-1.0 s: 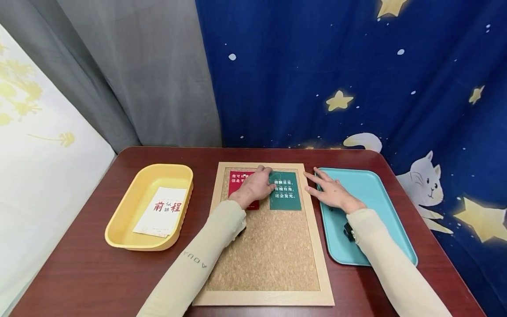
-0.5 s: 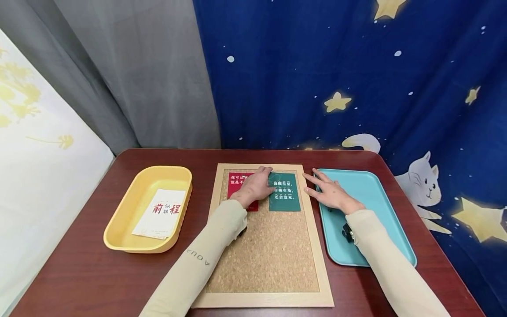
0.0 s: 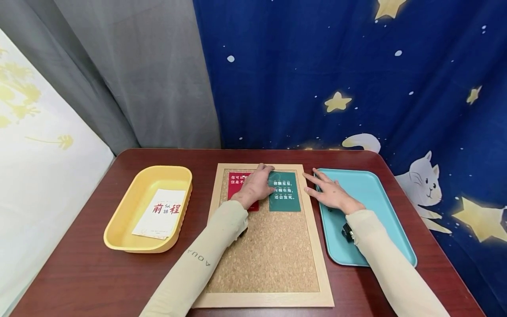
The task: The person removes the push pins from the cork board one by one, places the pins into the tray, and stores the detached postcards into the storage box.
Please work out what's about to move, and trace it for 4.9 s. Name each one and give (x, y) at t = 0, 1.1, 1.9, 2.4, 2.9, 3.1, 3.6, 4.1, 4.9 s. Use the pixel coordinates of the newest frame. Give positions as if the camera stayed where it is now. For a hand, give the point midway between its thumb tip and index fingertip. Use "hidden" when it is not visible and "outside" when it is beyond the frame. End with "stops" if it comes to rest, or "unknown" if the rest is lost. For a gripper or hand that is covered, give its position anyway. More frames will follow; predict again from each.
green postcard with white text: (284, 192) (284, 189) (283, 185) (283, 185) (282, 184) (281, 185) (276, 186) (273, 188) (263, 186)
left hand: (271, 179) (270, 179) (272, 175) (274, 175) (274, 174) (273, 174) (269, 175) (264, 175) (254, 172)

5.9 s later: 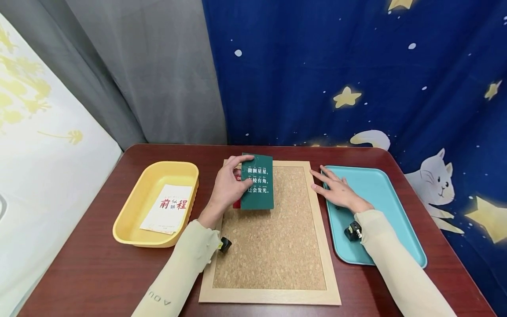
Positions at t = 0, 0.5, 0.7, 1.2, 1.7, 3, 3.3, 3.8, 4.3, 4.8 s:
green postcard with white text: (257, 182) (253, 182) (250, 182) (240, 184) (228, 185) (208, 187) (203, 187) (191, 188) (181, 190) (170, 192)
left hand: (248, 169) (243, 168) (240, 168) (231, 169) (218, 169) (196, 171) (191, 171) (175, 172) (162, 175) (150, 178)

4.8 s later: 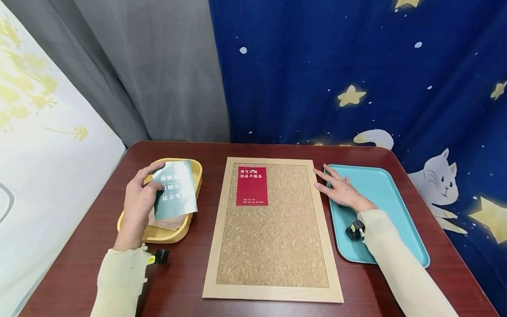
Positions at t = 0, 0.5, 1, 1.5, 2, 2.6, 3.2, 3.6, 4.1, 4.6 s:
green postcard with white text: (173, 189) (165, 192) (159, 192) (158, 196) (164, 199) (167, 202) (170, 203) stops
left hand: (154, 174) (143, 175) (138, 177) (139, 180) (151, 183) (157, 186) (160, 188) (159, 189) (155, 184) (160, 178)

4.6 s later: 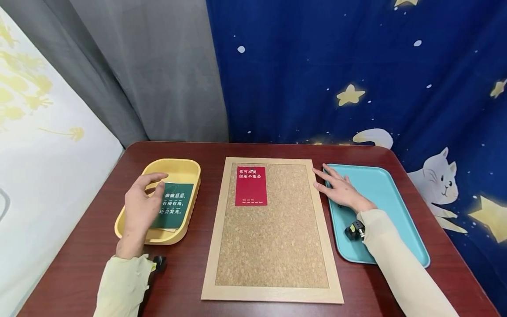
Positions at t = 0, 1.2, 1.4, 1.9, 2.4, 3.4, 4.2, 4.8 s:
left hand: (158, 179) (199, 184) (205, 186) (218, 192) (226, 196) (235, 201) unknown
right hand: (310, 177) (310, 176) (311, 176) (313, 171) (308, 170) (299, 171) (292, 171) (285, 173)

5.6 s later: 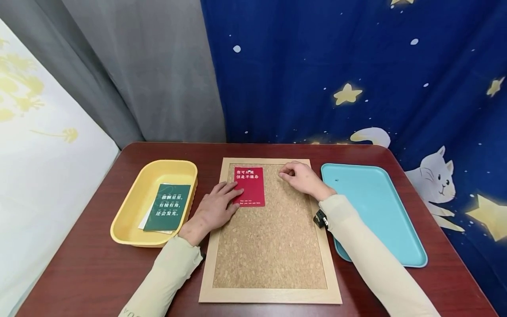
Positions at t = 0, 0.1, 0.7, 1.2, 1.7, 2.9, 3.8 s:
right hand: (275, 174) (274, 174) (263, 173) (258, 172) (252, 172) (246, 171) (245, 171)

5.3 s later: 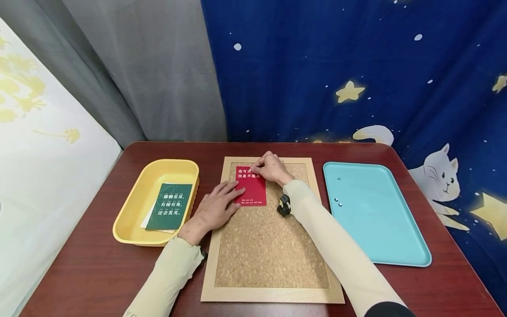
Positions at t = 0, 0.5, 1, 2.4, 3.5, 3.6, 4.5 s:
small metal push pin: (251, 170) (251, 170) (251, 170) (250, 170) (255, 169) (256, 169) (266, 169)
right hand: (247, 169) (247, 169) (247, 169) (247, 170) (251, 169) (252, 169) (261, 170)

